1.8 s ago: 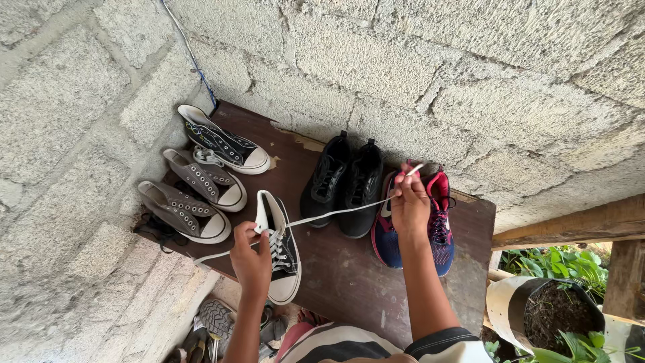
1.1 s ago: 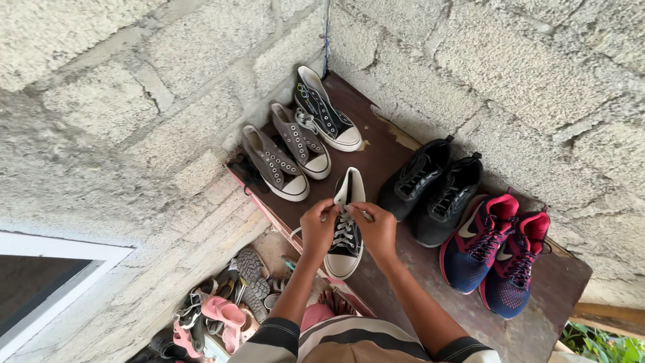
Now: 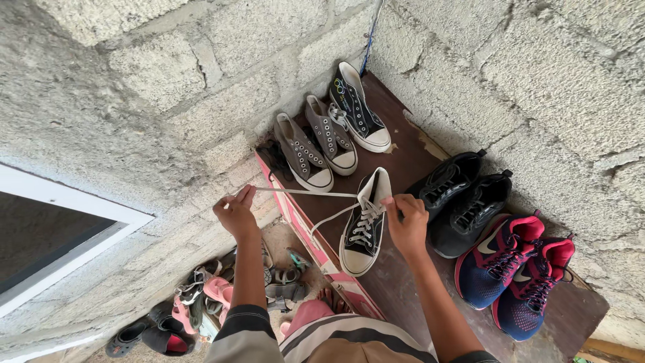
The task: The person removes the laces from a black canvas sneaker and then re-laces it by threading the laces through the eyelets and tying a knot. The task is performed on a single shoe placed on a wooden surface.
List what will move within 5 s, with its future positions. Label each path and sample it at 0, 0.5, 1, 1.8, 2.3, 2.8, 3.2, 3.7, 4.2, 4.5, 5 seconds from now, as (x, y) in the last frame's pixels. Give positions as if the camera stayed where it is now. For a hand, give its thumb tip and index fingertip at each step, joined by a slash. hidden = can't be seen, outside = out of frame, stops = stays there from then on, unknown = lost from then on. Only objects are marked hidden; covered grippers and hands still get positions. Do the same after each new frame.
white shoelace: (359, 207) (362, 211) (365, 211) (359, 209) (362, 206) (365, 216) (330, 216) (332, 216) (381, 207) (373, 212) (375, 214)
left hand: (232, 199)/(231, 197) (327, 209)/(326, 209) (339, 217)/(341, 214) (271, 229)/(275, 231) (229, 237)/(223, 236) (353, 197)/(351, 197) (379, 204)/(375, 205) (380, 204)/(378, 204) (376, 213)/(374, 205) (364, 203)/(365, 197) (363, 203)/(363, 200)
right hand: (388, 200)/(384, 202) (384, 203)/(381, 199) (381, 209)/(380, 200) (379, 212)/(376, 201) (387, 204)/(393, 200) (393, 204)/(396, 197) (393, 206)/(396, 198) (394, 204)/(393, 197) (484, 198)/(490, 195) (400, 208)/(398, 196) (448, 195)/(447, 195)

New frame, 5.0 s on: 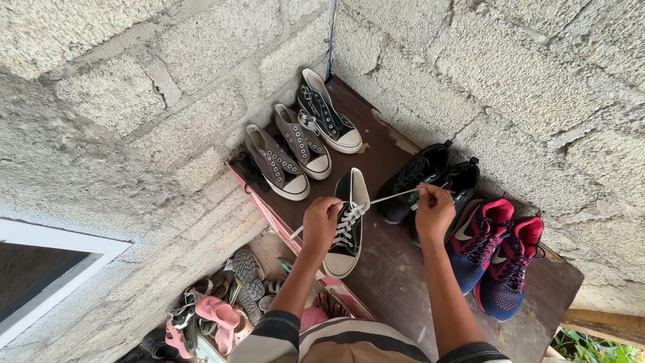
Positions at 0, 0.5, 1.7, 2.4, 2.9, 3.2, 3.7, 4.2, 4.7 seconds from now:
white shoelace: (353, 213) (349, 211) (352, 210) (348, 205) (348, 209) (348, 205) (359, 195) (353, 195) (345, 210)
left hand: (339, 203)/(339, 201) (323, 199)/(322, 199) (368, 184)/(372, 180) (334, 186)/(338, 183) (346, 180)/(336, 168) (343, 188)/(340, 176) (356, 200)/(355, 190) (345, 202)/(344, 197) (343, 201)/(339, 185)
right hand: (421, 187)/(420, 187) (421, 192)/(424, 191) (362, 199)/(362, 183) (368, 187)/(366, 181) (365, 211)/(359, 208) (352, 205)/(353, 203) (363, 198)/(362, 189) (355, 171)/(355, 163) (352, 209)/(352, 209)

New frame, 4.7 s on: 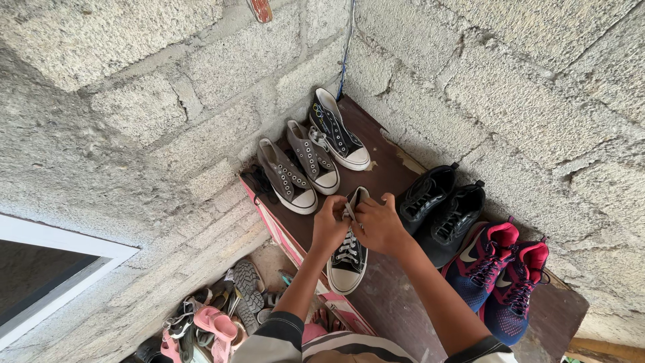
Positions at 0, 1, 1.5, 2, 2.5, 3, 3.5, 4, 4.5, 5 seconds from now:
black canvas high-top sneaker: (349, 244) (350, 242) (350, 243) (350, 242) (351, 232) (376, 186) (373, 175) (392, 182) stops
black canvas high-top sneaker with printed side: (339, 131) (339, 131) (339, 131) (339, 131) (339, 131) (339, 131) (339, 131) (333, 129) (340, 131) (331, 195)
white shoelace: (350, 224) (354, 223) (352, 235) (389, 176) stops
left hand: (348, 215)/(345, 199) (352, 217)/(354, 201) (355, 210)/(351, 208) (338, 219)/(335, 214) (343, 234)/(336, 221) (368, 205)/(354, 184) (363, 197)/(353, 174) (341, 188)/(342, 173) (341, 180)/(334, 166) (344, 212)/(315, 193)
right hand: (356, 224)/(357, 224) (363, 220)/(361, 202) (358, 209)/(359, 210) (365, 215)/(362, 204) (358, 217)/(363, 219) (383, 168)/(388, 173) (373, 158)/(381, 166) (345, 172)/(357, 141) (341, 172)/(365, 149) (339, 249)/(358, 205)

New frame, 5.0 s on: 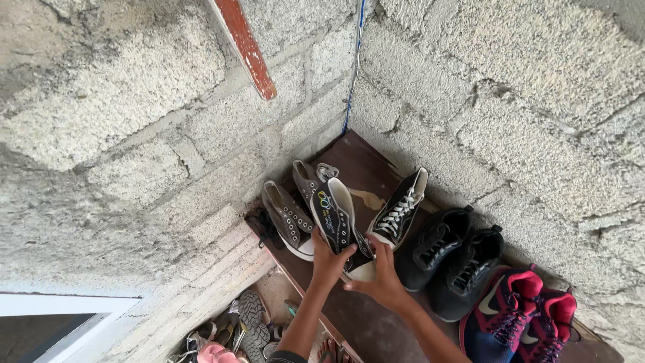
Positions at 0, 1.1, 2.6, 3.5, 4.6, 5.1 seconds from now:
black canvas high-top sneaker with printed side: (342, 228) (352, 292) stops
white shoelace: (326, 172) (335, 171) (362, 282) (369, 291) (379, 303) (349, 299)
left hand: (355, 244)/(324, 221) (327, 220)/(330, 208) (273, 264)/(268, 256) (273, 269)/(278, 262) (357, 331)/(358, 331) (344, 279)/(359, 286)
right hand: (348, 286)/(370, 237) (350, 184)/(353, 169) (441, 251)/(442, 240) (449, 255)/(445, 245) (395, 257)/(389, 266) (352, 322)/(345, 310)

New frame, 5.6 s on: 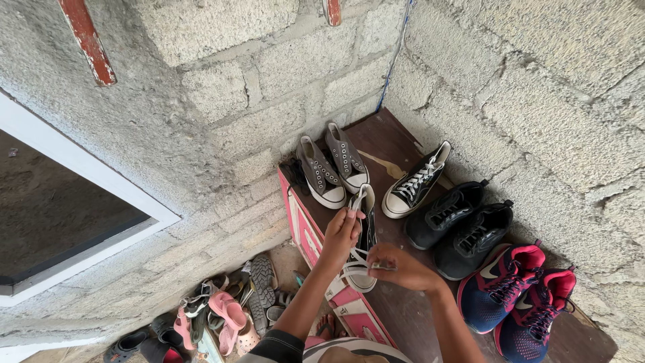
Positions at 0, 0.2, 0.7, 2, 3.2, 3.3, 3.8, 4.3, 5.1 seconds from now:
black canvas high-top sneaker with printed side: (361, 238) (361, 238) (361, 238) (361, 238) (361, 238) (361, 238) (361, 238) (359, 216) (360, 215)
white shoelace: (357, 252) (388, 245) (387, 246) (377, 249) (356, 235) (358, 238) (358, 240) (365, 250) (370, 250)
left hand: (352, 211)/(362, 219) (365, 221)/(374, 232) (372, 229)/(377, 243) (376, 222)/(376, 220) (337, 242)/(337, 229) (354, 231)/(358, 220) (357, 240)/(357, 233) (361, 251)/(360, 247) (365, 246)/(364, 246)
right hand: (369, 273)/(369, 267) (408, 236)/(386, 228) (411, 225)/(390, 209) (382, 226)/(379, 217) (382, 220)/(379, 220) (363, 230)/(360, 228) (364, 241)/(361, 236) (368, 252)/(375, 246) (377, 249)/(376, 246)

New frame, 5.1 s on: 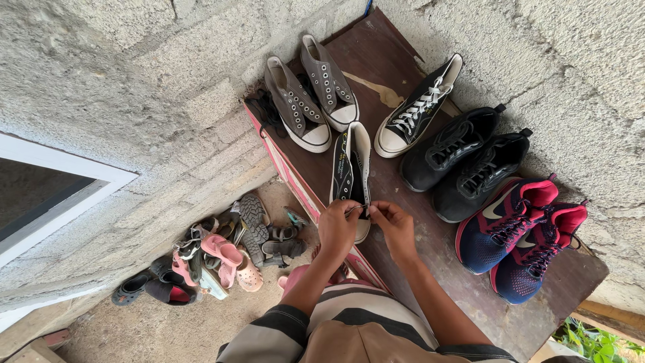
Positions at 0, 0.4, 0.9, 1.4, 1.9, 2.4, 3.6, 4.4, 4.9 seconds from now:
black canvas high-top sneaker with printed side: (351, 182) (354, 183) (353, 182) (349, 181) (349, 181) (350, 178) (358, 210) stops
white shoelace: (365, 212) (370, 206) (378, 216) (355, 219) (350, 223) (343, 220) (368, 182) (370, 181) (381, 163)
left hand: (359, 208)/(357, 208) (362, 209)/(358, 207) (348, 208)/(351, 204) (349, 213)/(347, 210) (342, 212)/(335, 209) (336, 209)/(335, 208) (363, 165)/(362, 159) (374, 186)/(377, 186) (380, 163)/(384, 161)
right hand: (373, 210)/(371, 205) (380, 202)/(380, 199) (375, 204)/(373, 188) (360, 206)/(359, 204) (354, 211)/(355, 206) (345, 208)/(346, 204) (374, 168)/(370, 158) (378, 159)/(380, 140) (406, 148)/(399, 139)

